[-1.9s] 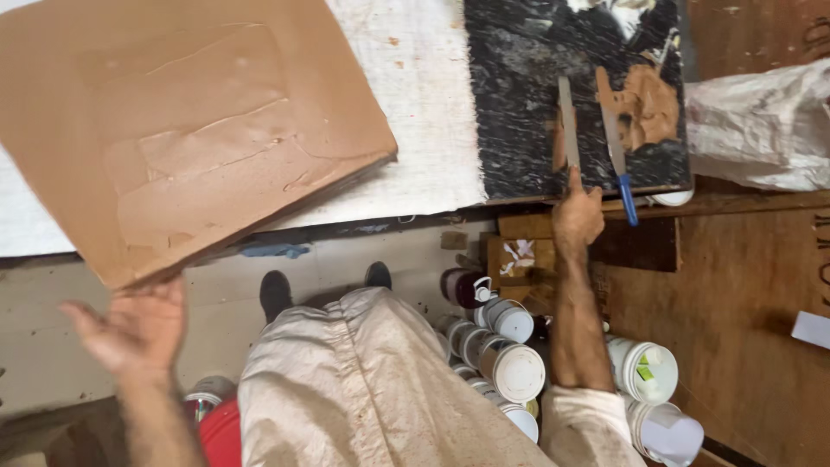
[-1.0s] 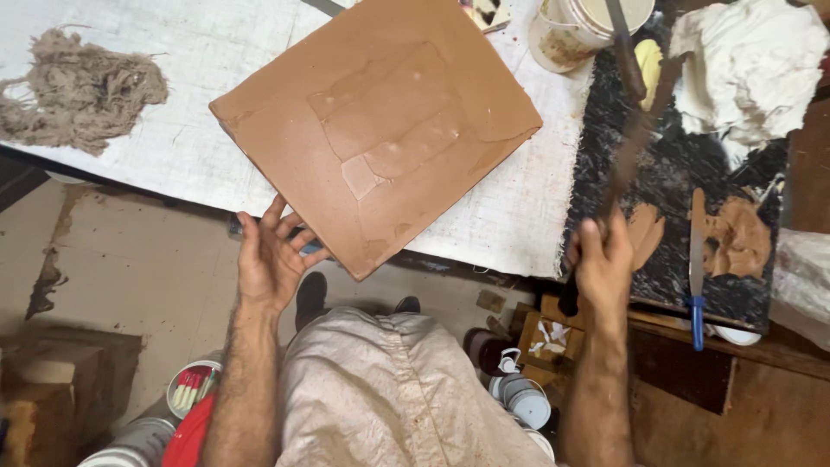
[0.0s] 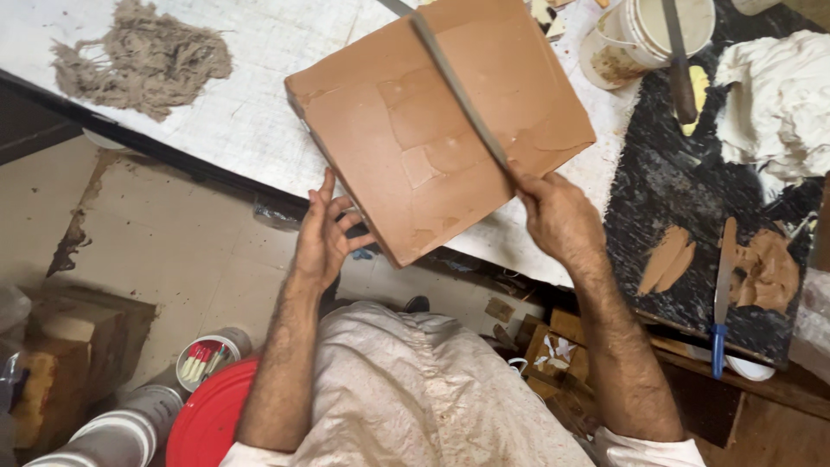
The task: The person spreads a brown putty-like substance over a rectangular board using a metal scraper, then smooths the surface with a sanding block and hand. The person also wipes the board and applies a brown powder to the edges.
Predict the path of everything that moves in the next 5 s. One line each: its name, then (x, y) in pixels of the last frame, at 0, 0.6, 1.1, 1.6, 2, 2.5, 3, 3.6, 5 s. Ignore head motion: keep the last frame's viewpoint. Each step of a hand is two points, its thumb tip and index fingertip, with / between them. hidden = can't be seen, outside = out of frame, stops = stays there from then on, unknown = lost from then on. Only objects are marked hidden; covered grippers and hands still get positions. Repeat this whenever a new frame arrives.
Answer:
brown-coated rectangular slab: (438, 117) (429, 114) (407, 105) (419, 109) (418, 111) (431, 116) (420, 108) (420, 114) (433, 115)
long black-handled metal spatula: (476, 119) (486, 158) (682, 247) (660, 205) (567, 106) (467, 149) (447, 179) (509, 161) (481, 198)
left hand: (309, 192)/(331, 171) (294, 198)/(324, 173) (288, 177)/(313, 150) (293, 186)/(316, 160) (295, 185)/(318, 160) (301, 189)/(323, 165) (282, 189)/(318, 162) (291, 182)/(321, 157) (330, 202)/(388, 189)
right hand: (516, 188)/(509, 167) (513, 247)/(497, 228) (654, 293)/(673, 271) (624, 260)/(647, 235) (578, 174)/(584, 150) (500, 210)/(493, 182) (488, 246)/(484, 216) (535, 229)/(531, 202) (513, 278)/(508, 246)

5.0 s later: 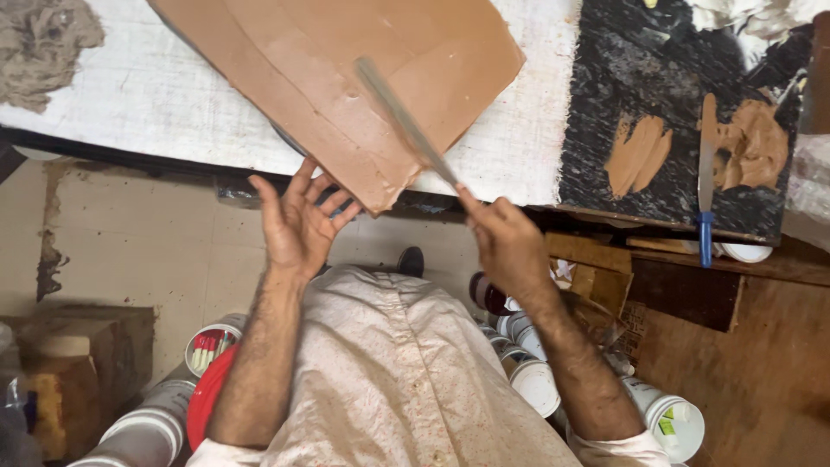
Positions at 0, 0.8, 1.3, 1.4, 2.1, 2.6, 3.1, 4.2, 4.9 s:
brown-coated rectangular slab: (344, 58) (372, 46) (395, 28) (378, 19) (343, 34) (318, 35) (327, 45) (318, 29) (320, 23)
long black-handled metal spatula: (420, 143) (659, 185) (590, 203) (627, 190) (610, 179) (512, 19) (455, 31) (511, 43) (288, 158)
left hand: (247, 182)/(320, 154) (309, 183)/(338, 151) (369, 167)/(406, 153) (320, 174)/(364, 154) (192, 187)/(263, 143) (168, 178)/(240, 137) (184, 181)/(249, 146) (180, 165)/(245, 134) (187, 171)/(253, 135)
right hand: (471, 223)/(459, 191) (649, 216)/(667, 199) (592, 235)/(596, 213) (621, 231)/(628, 208) (595, 222)/(607, 192) (528, 117)/(534, 82) (486, 106)/(479, 72) (528, 115)/(530, 84) (361, 215)/(336, 181)

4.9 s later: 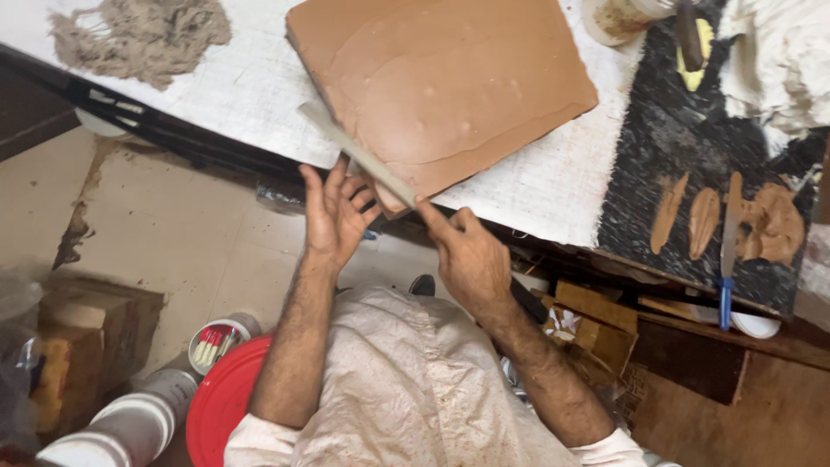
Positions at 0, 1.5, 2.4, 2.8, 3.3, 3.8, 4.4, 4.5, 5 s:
brown-coated rectangular slab: (438, 71) (441, 89) (428, 77) (434, 80) (444, 83) (438, 77) (440, 82) (446, 77) (442, 71)
long black-handled metal spatula: (385, 178) (581, 170) (552, 147) (603, 130) (550, 109) (379, 179) (562, 142) (503, 160) (559, 164)
left hand: (298, 173)/(347, 151) (323, 176)/(374, 169) (410, 200)/(425, 191) (252, 157)/(337, 144) (294, 167)/(351, 152) (294, 171)/(351, 154) (313, 169)/(360, 155) (328, 173)/(364, 159) (349, 200)/(405, 202)
right hand: (438, 240)/(423, 205) (583, 238)/(592, 208) (559, 226)/(562, 204) (597, 199)/(612, 168) (565, 183)/(566, 150) (436, 237)/(419, 205) (569, 208)/(570, 179) (528, 228)/(522, 198) (564, 237)/(571, 207)

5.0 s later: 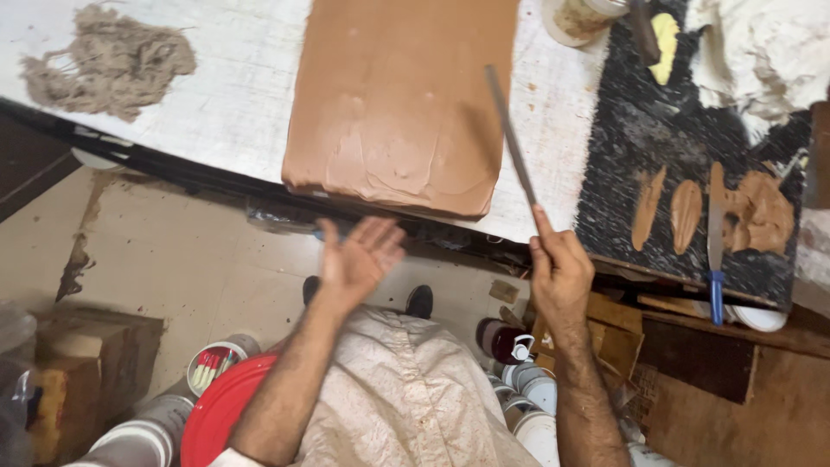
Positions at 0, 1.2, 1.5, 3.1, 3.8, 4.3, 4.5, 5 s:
brown-coated rectangular slab: (402, 84) (411, 107) (392, 103) hidden (423, 108) (427, 86) (415, 81) (431, 92)
long black-handled metal spatula: (520, 169) (590, 205) (617, 213) (479, 231) (619, 202) (436, 150) (398, 145) (475, 218)
left hand: (319, 217)/(378, 215) (308, 189)/(363, 189) (318, 200)/(366, 192) unknown
right hand: (531, 241)/(534, 210) (587, 264)/(599, 238) (602, 266)/(616, 233) (546, 255)/(515, 231) (614, 247)/(624, 229) (504, 190)/(471, 168) (460, 164)/(413, 152) (533, 237)/(492, 220)

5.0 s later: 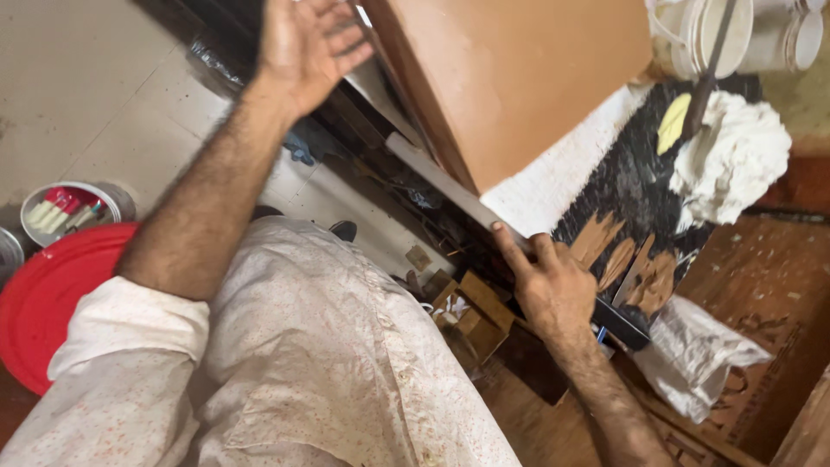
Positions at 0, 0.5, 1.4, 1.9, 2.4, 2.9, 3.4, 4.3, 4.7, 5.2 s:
brown-coated rectangular slab: (512, 58) (477, 64) (507, 73) (510, 71) (494, 71) (473, 71) (478, 67) (489, 54) (453, 48) (488, 43)
long black-handled metal spatula: (482, 214) (632, 270) (582, 148) (506, 126) (483, 239) (577, 268) (613, 257) (490, 208) (522, 232) (617, 323)
left hand: outside (370, 96)/(410, 121) outside outside unknown
right hand: (524, 262)/(500, 227) (594, 307)/(614, 288) (591, 244)/(602, 214) (549, 180)/(520, 145) (525, 288)/(503, 252) (550, 301)/(570, 282) (591, 284)/(600, 268) (522, 243)/(494, 211) (538, 294)/(545, 270) (590, 338)/(602, 328)

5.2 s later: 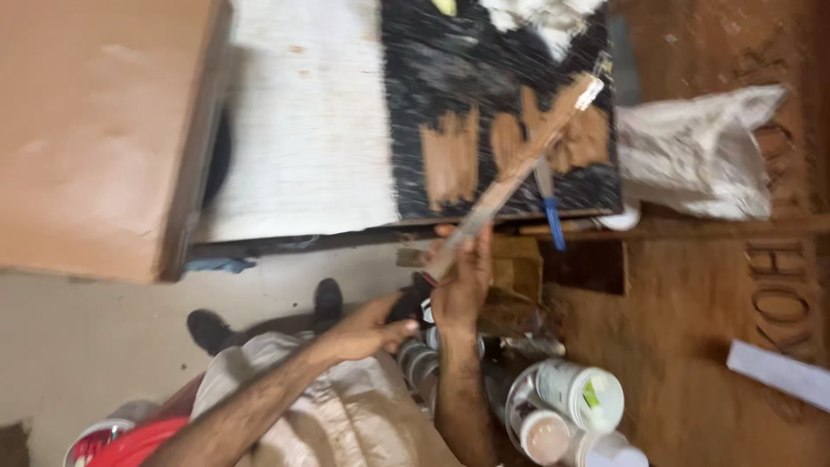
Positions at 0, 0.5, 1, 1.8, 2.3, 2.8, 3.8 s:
long black-handled metal spatula: (493, 201) (398, 176) (398, 173) (396, 145) (414, 145) (438, 166) (392, 248)
blue-handled palette knife: (542, 169) (541, 162) (438, 199) (539, 201) (460, 160) (554, 202) (505, 191)
left hand: (413, 327)/(416, 304) (348, 290)/(347, 291) (345, 273)/(344, 286) (368, 254)/(367, 269) (377, 254)/(375, 270) (400, 230)/(397, 254) (340, 318)/(333, 333)
right hand: (468, 246)/(484, 219) (539, 222)/(557, 194) (441, 244)/(446, 225) (541, 241)/(536, 241) (473, 210)/(479, 193) (538, 257)/(548, 239) (507, 240)/(511, 219)

